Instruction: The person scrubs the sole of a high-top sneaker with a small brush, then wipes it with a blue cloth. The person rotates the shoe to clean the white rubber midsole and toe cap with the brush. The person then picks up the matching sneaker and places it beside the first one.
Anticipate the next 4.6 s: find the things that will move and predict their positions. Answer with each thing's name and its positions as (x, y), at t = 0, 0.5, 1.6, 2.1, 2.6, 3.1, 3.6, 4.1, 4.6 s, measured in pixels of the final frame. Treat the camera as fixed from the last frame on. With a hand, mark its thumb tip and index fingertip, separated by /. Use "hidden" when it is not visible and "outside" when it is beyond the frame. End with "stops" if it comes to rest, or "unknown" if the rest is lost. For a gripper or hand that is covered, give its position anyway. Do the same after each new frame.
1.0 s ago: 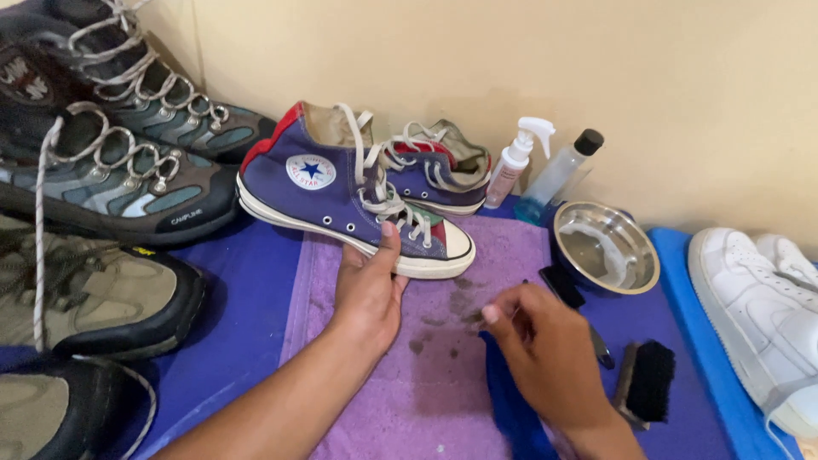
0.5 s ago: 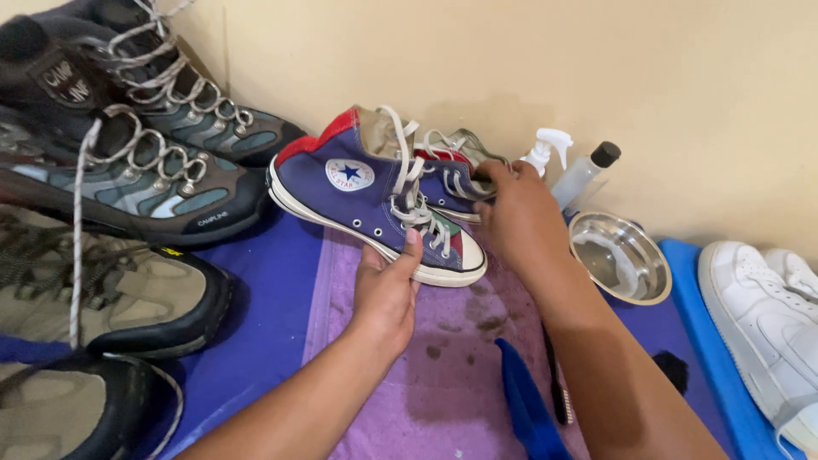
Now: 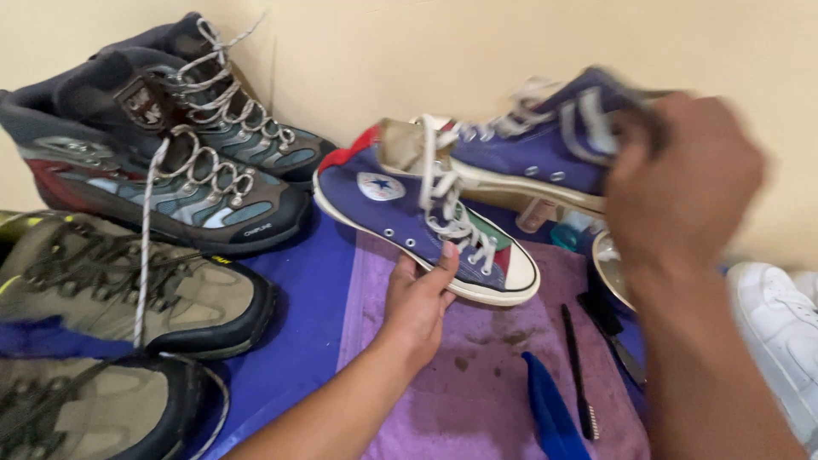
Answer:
purple high-top sneaker: (419, 220) (419, 176) (391, 162) stops
purple high-top sneaker: (550, 151) hidden (593, 291) (499, 219) (472, 234) (472, 236) (473, 232) (468, 233) (469, 227)
thin black toothbrush-style brush: (578, 371) (578, 371) (578, 371) (578, 371) (578, 371) (578, 371) (576, 373) (602, 358) (691, 290)
left hand: (454, 245)/(443, 230) (465, 197)/(448, 190) (555, 378)/(535, 285) (514, 306)/(479, 225) (484, 289)/(463, 250) (497, 292)/(475, 244) (496, 291)/(450, 228) (493, 289)/(447, 228) (491, 287)/(447, 220)

